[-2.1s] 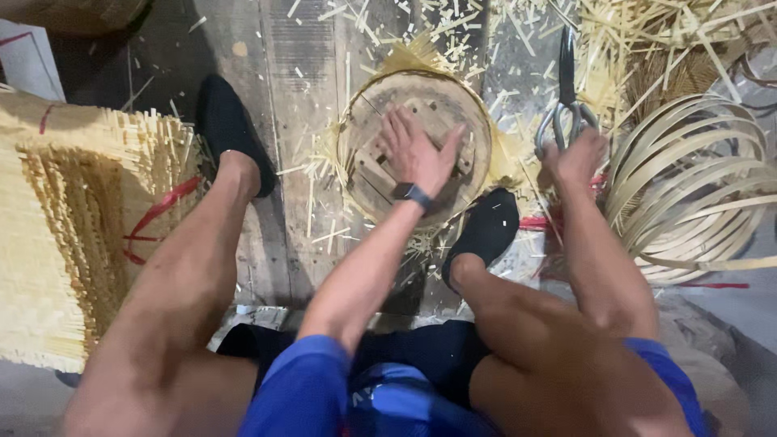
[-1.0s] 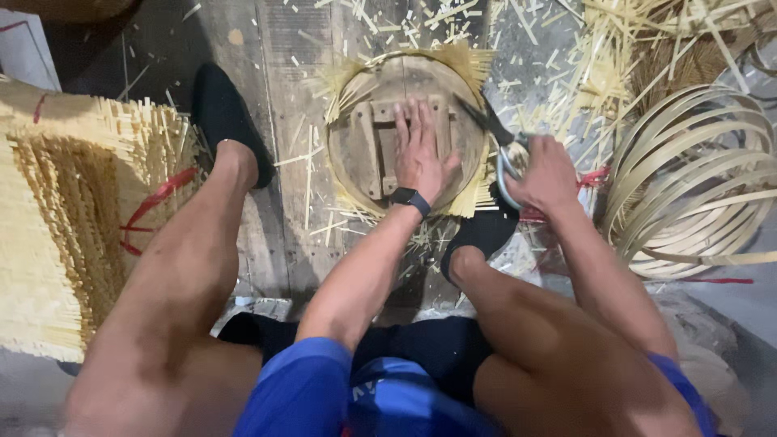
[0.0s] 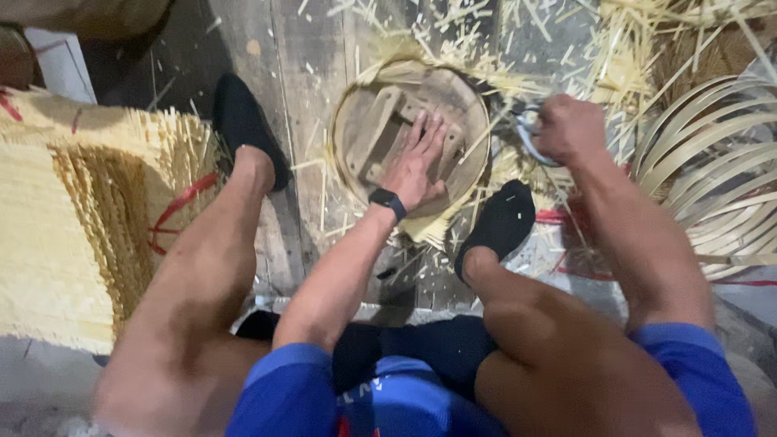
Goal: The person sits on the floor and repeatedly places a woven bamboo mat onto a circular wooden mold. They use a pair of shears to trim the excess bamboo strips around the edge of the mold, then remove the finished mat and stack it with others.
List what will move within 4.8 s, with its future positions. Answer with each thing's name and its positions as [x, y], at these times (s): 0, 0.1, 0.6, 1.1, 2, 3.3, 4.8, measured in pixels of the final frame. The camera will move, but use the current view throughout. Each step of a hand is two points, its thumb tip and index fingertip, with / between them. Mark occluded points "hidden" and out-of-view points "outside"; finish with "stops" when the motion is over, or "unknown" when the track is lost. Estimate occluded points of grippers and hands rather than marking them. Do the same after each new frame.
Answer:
large metal shears: [522, 112] [522, 109] [504, 117] [519, 114] [499, 107] [500, 130] [500, 117]
left hand: [440, 185]/[448, 121] [437, 188]/[449, 126] [442, 147]/[395, 128] [462, 148]/[405, 122] [451, 178]/[420, 123] [465, 153]/[393, 131] [448, 174]/[406, 129]
right hand: [530, 126]/[550, 116] [530, 133]/[553, 113] [516, 136]/[534, 124] [511, 135]/[543, 122] [518, 127]/[537, 124] [504, 148]/[536, 134] [519, 132]/[535, 131]

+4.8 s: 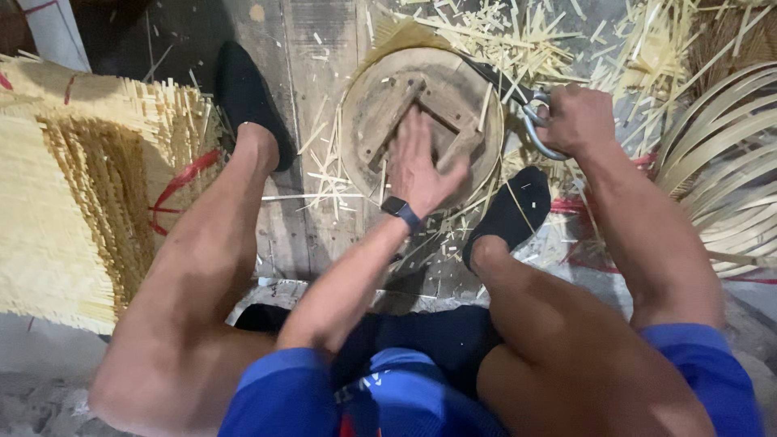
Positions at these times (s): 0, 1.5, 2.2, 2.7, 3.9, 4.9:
large metal shears: [520, 97] [515, 84] [535, 90] [528, 75] [635, 72] [635, 72]
round wooden mold: [421, 130] [421, 122] [425, 125] [424, 128] [430, 127] [437, 104]
round woven bamboo tray: [421, 130] [420, 122] [426, 124] [426, 127] [438, 121] [439, 107]
left hand: [462, 157]/[419, 107] [478, 170]/[446, 110] [437, 206]/[450, 137] [422, 209]/[450, 148] [444, 35]/[447, 31] [394, 183]/[392, 182]
right hand: [539, 114]/[556, 113] [526, 100]/[552, 87] [546, 109]/[565, 93] [545, 92]/[559, 86] [501, 128]/[508, 127] [505, 150]/[513, 146]

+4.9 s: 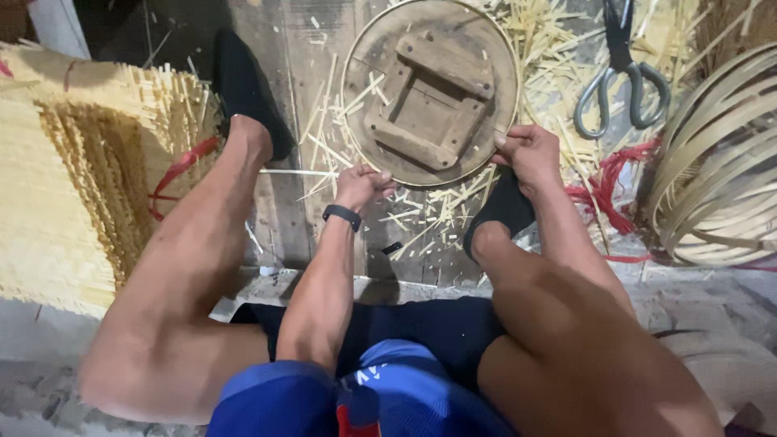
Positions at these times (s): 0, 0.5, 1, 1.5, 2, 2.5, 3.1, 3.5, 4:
round wooden mold: [431, 93] [427, 95] [531, 96] [528, 141] [522, 154] [428, 95] [393, 92] stops
round woven bamboo tray: [431, 93] [426, 92] [445, 54] [356, 5] outside stops
square woven bamboo mat: hidden hidden hidden hidden hidden outside outside [6, 211] hidden
left hand: [387, 173]/[385, 173] [384, 166]/[375, 151] [391, 112]/[373, 84] [348, 110]/[337, 91] outside [114, 193]/[20, 180] [43, 188]/[52, 188] [95, 138]/[60, 148] unknown
right hand: [498, 140]/[506, 136] [490, 126]/[511, 107] [581, 111]/[529, 88] [586, 131]/[545, 113] [548, 108]/[511, 95] [505, 123]/[491, 117] [500, 129]/[490, 134] stops

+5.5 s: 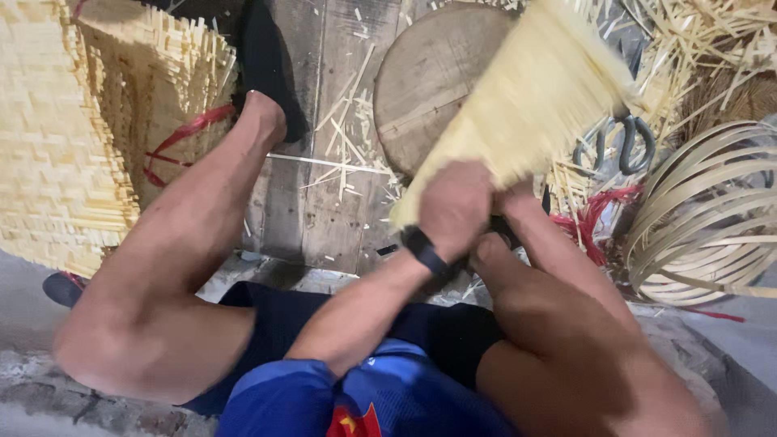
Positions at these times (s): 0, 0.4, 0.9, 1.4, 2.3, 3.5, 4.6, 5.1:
square woven bamboo mat: [528, 109] [475, 94] [443, 87] [433, 77] [468, 139] stops
thin bamboo hoop: hidden hidden hidden [731, 303] [729, 147] [499, 128] [451, 114] [456, 111]
left hand: [468, 179]/[471, 168] [386, 105]/[371, 83] [364, 100]/[342, 85] [358, 91]/[320, 59] [499, 6]/[544, 24] [344, 40]/[362, 63] [357, 102]/[360, 90] [365, 103]/[363, 94]
right hand: [457, 158]/[470, 117] [455, 156]/[467, 116] [635, 178]/[681, 166] [693, 318]/[732, 323] [624, 260]/[636, 223] [649, 106]/[648, 63] [545, 125]/[550, 117] [548, 121]/[556, 116]

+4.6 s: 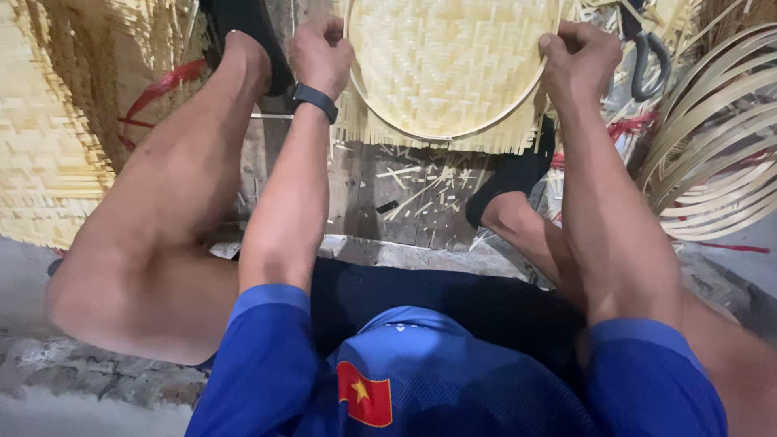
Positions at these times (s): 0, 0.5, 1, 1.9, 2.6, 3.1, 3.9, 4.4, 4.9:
square woven bamboo mat: [443, 49] [443, 49] [443, 49] [475, 8] [462, 12] [453, 31] [451, 40] [458, 42] [446, 50]
thin bamboo hoop: [446, 42] [451, 40] [454, 39] [468, 33] [459, 37] [449, 44] [459, 44] [458, 46] [446, 50]
right hand: [552, 41]/[557, 31] [556, 37]/[565, 29] [552, 39]/[559, 36] [404, 139]/[415, 80] outside outside outside [397, 138]/[388, 99] [654, 28]/[656, 23]

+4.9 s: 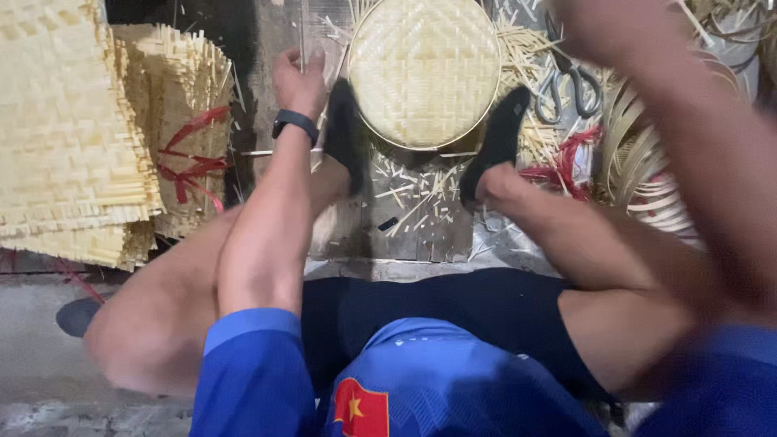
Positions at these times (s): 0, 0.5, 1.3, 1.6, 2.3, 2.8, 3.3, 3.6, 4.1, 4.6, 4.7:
large metal shears: [563, 64] [563, 64] [563, 64] [563, 64] [560, 58] [551, 90] [515, 77] [505, 75] [506, 60] [517, 67] [520, 65]
square woven bamboo mat: [422, 70] [418, 83] [433, 65] [435, 62] [440, 75] [431, 63] [434, 61] [434, 63] stops
thin bamboo hoop: [422, 70] [418, 83] [433, 67] [439, 64] [440, 77] [431, 63] [434, 61] [433, 63] stops
left hand: [320, 55]/[302, 55] [334, 67]/[344, 84] [361, 46]/[347, 54] [421, 88]/[378, 59] [474, 81]/[424, 46] [465, 101]/[453, 39] [462, 109]/[462, 42] [459, 110]/[463, 43] [449, 121]/[465, 55] [437, 121]/[465, 80] [458, 101]/[438, 69]
right hand: [567, 30]/[568, 28] [499, 62]/[488, 84] [509, 44]/[507, 35] [449, 60]/[454, 4] [553, 96]/[580, 79] [540, 109]/[558, 105] [515, 88]/[527, 78] [513, 89]/[526, 84] [518, 77]/[528, 68] [524, 82]/[532, 80] [523, 84]/[541, 69]

